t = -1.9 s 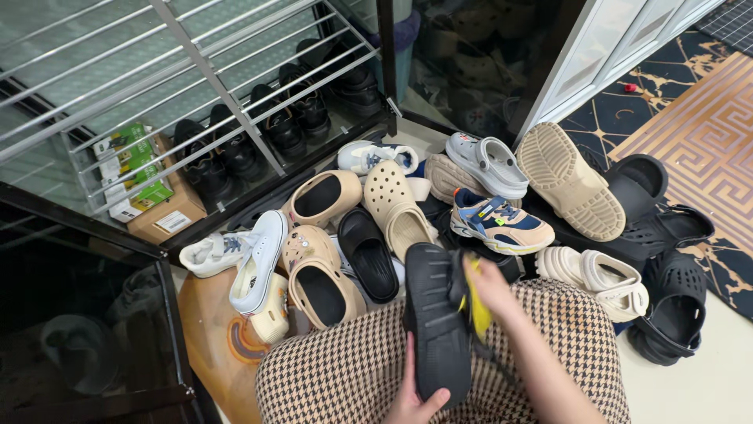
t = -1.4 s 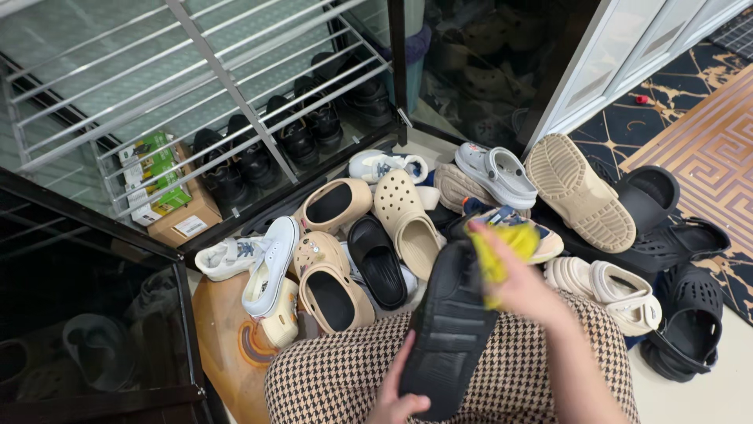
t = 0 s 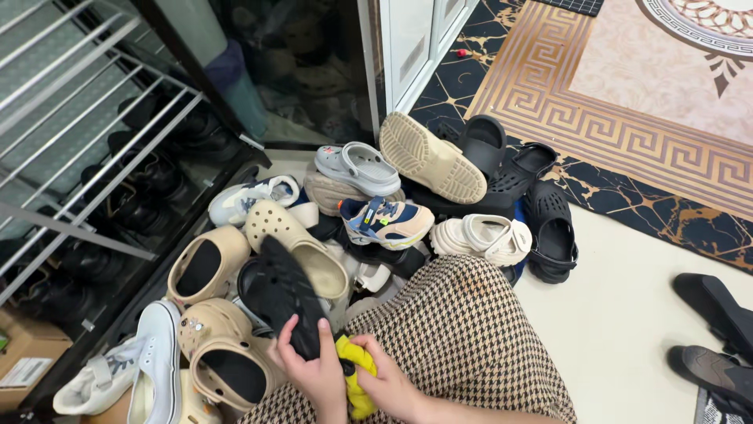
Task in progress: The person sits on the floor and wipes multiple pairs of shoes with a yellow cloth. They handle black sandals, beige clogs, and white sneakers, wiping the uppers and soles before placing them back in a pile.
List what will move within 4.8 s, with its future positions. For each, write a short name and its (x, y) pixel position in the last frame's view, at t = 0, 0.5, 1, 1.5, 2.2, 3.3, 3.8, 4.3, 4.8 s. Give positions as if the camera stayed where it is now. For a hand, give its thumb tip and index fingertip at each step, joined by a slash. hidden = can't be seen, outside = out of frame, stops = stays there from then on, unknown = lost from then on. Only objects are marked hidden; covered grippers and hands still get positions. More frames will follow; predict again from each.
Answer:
yellow and gray cloth: (355, 375) (497, 233) (487, 140) (602, 119) (440, 297) (502, 334) (508, 361) (579, 402) (500, 290)
black clog with charm: (289, 297) (285, 286) stops
black slide sandal: (482, 146) (482, 146) (476, 156) (540, 159) (465, 315) (487, 306) (484, 317) (489, 335) (483, 339)
left hand: (321, 325)/(295, 319) (370, 297)/(344, 278) (477, 242)/(473, 219) (477, 248)/(460, 222) (467, 335)/(441, 318) (481, 355)/(452, 306) (465, 345)/(447, 310) (479, 337)/(445, 301) (469, 336)/(449, 308)
right hand: (355, 371)/(349, 348) (500, 227)/(507, 206) (483, 146)/(497, 124) (589, 130)/(591, 108) (450, 320)/(430, 285) (495, 358)/(504, 329) (484, 345)/(481, 329) (602, 377)/(570, 363) (478, 252)/(478, 248)

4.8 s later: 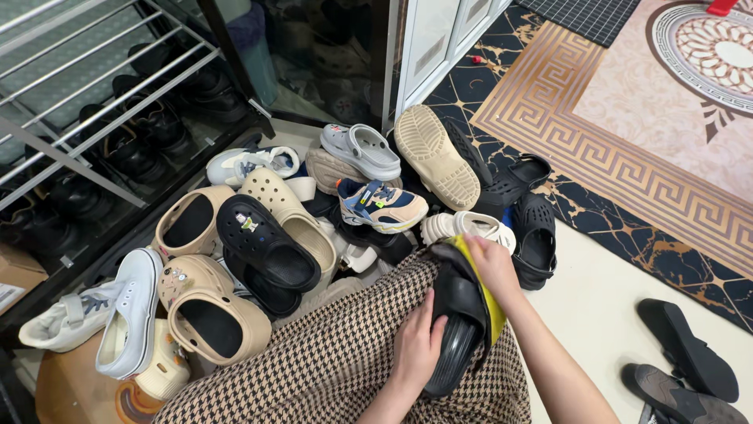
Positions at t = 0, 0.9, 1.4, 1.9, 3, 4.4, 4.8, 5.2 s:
yellow and gray cloth: (480, 283) (436, 290) (400, 303) (432, 291) (432, 294) (476, 268) (514, 330) (452, 349)
black slide sandal: (456, 324) (409, 319) (422, 289) (404, 316) (412, 318) (439, 296) (432, 302) (438, 292)
left hand: (444, 320)/(428, 290) (389, 319)/(414, 314) (368, 313)/(386, 319) (368, 311)/(383, 324) (393, 322)/(391, 314) (476, 371)/(462, 333) (403, 284)/(395, 259) (434, 298)/(404, 261)
right hand: (465, 243)/(466, 241) (435, 253)/(435, 232) (388, 339)/(382, 320) (441, 265)/(447, 254) (434, 256)/(445, 248) (467, 232)/(473, 229) (527, 319)/(530, 302) (420, 364)/(418, 340)

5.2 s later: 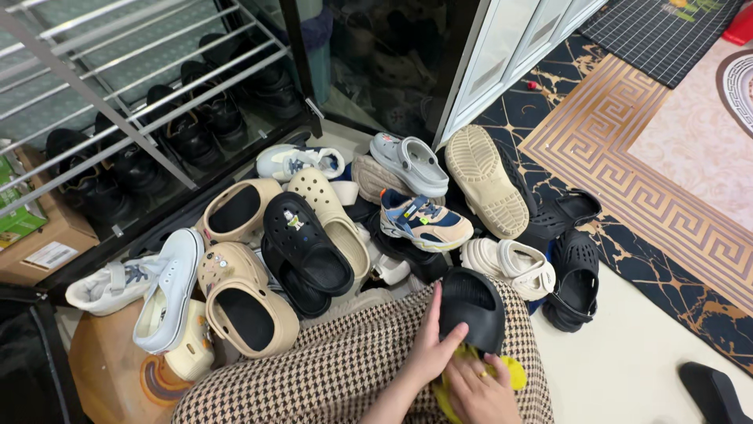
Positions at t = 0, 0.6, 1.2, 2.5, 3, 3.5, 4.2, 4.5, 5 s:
yellow and gray cloth: (476, 379) (486, 324) (499, 318) (575, 284) (562, 306) (503, 382) (484, 308) (494, 380) (468, 325)
black slide sandal: (472, 320) (486, 362) (458, 315) (269, 269) stops
black slotted clog with strap: (572, 279) (572, 279) (572, 279) (572, 279) (573, 275) (491, 302) (457, 346) (465, 343) (461, 366)
left hand: (466, 326)/(437, 282) (483, 351)/(462, 307) (442, 336)/(424, 290) (498, 293)/(487, 258) (547, 319)/(547, 293) (460, 275)/(436, 251) (448, 314)/(438, 294) (448, 311)/(442, 288) (453, 372)/(429, 336)
right hand: (441, 390)/(442, 365) (468, 312)/(481, 273) (500, 324)/(500, 297) (576, 284)/(607, 261) (572, 288)/(582, 278) (553, 400)/(522, 385) (486, 338)/(493, 313) (495, 393)/(488, 373) (472, 337)/(480, 309)

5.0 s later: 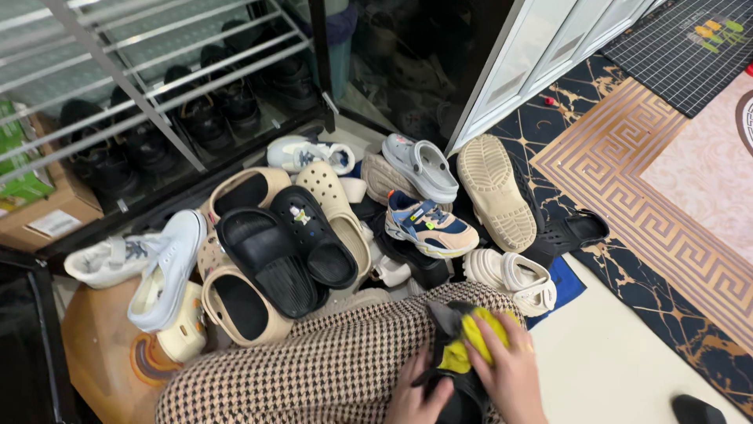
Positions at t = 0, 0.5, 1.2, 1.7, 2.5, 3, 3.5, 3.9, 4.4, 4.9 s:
yellow and gray cloth: (468, 337) (494, 348) (478, 337) (466, 254) (490, 278) (459, 288) (457, 284) (459, 284) (533, 412) (535, 374)
black slotted clog with strap: (456, 377) (470, 340) (474, 311) (440, 327) (458, 349) (461, 371) (464, 375) (464, 375) (480, 334) (474, 342)
left hand: (449, 383)/(428, 344) (440, 377)/(427, 333) (443, 368)/(430, 341) (421, 362)/(407, 332) (454, 382)/(431, 342) (464, 382)/(466, 361) (469, 379)/(472, 349) (471, 370)/(467, 341) (536, 369)/(531, 351) (548, 371)/(552, 354)
right hand: (471, 349)/(482, 322) (476, 397)/(474, 363) (437, 343)/(447, 327) (472, 230)/(478, 233) (491, 281)/(501, 273) (458, 298)/(464, 282) (454, 291)/(462, 279) (460, 289)/(467, 278) outside/(544, 401) (487, 381)/(486, 361)

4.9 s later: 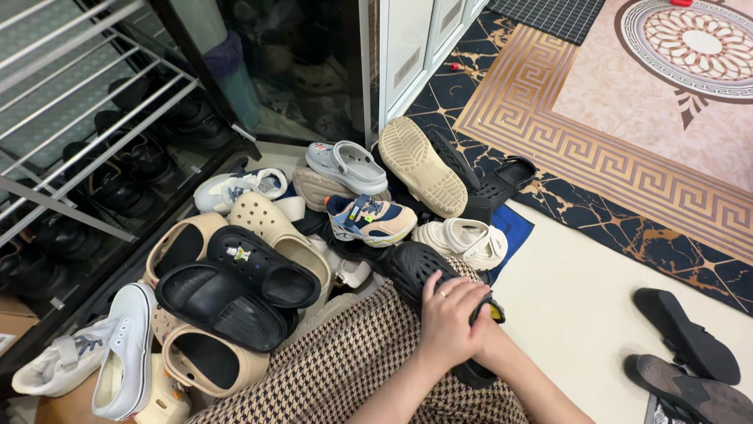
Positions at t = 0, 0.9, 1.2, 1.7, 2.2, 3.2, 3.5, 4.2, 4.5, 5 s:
yellow and gray cloth: (494, 312) (475, 382) (470, 366) (312, 268) (324, 350) (325, 268) (356, 276) (431, 294) (504, 192) (508, 185)
black slotted clog with strap: (438, 304) (431, 327) (392, 343) (343, 342) (334, 330) (343, 342) (311, 337) (255, 197) (310, 212) (309, 215)
black slotted clog with strap: (499, 188) (499, 188) (499, 188) (499, 188) (499, 188) (499, 188) (499, 188) (499, 188) (501, 163) (541, 169)
left hand: (488, 309)/(488, 292) (425, 339)/(432, 317) (338, 357)/(346, 345) (340, 374)/(335, 369) (333, 376)/(321, 367) (347, 374)/(324, 366) (323, 377)/(285, 370) (310, 240)/(292, 225) (341, 257)/(335, 222) (365, 258)/(343, 233)
right hand: (455, 335)/(450, 317) (500, 422)/(483, 410) (493, 371)/(471, 358) (317, 276)/(317, 256) (329, 372)/(326, 343) (329, 260)/(333, 254) (370, 263)/(364, 254) (448, 293)/(449, 277) (513, 189)/(529, 165) (521, 174)/(534, 167)

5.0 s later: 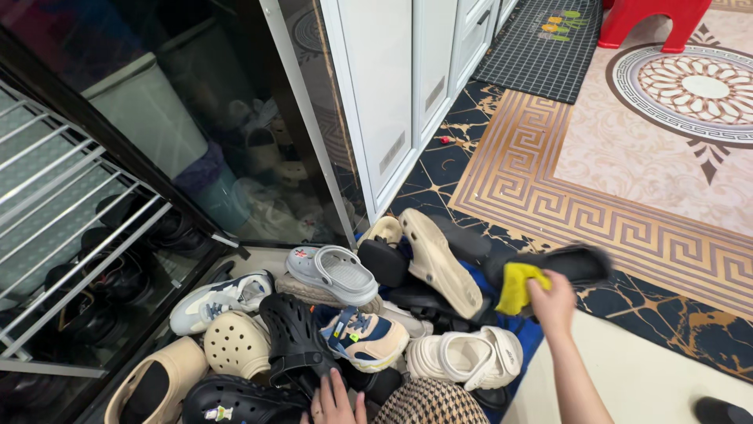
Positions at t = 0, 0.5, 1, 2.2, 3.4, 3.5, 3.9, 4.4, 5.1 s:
yellow and gray cloth: (518, 289) outside outside outside outside outside outside outside outside
black slotted clog with strap: (553, 269) (451, 402) outside outside outside outside outside outside outside
left hand: (362, 391)/(335, 362) (382, 410)/(374, 377) (371, 415)/(376, 392) outside outside outside outside outside outside
right hand: (530, 277)/(544, 267) outside/(514, 419) outside outside outside outside outside outside outside

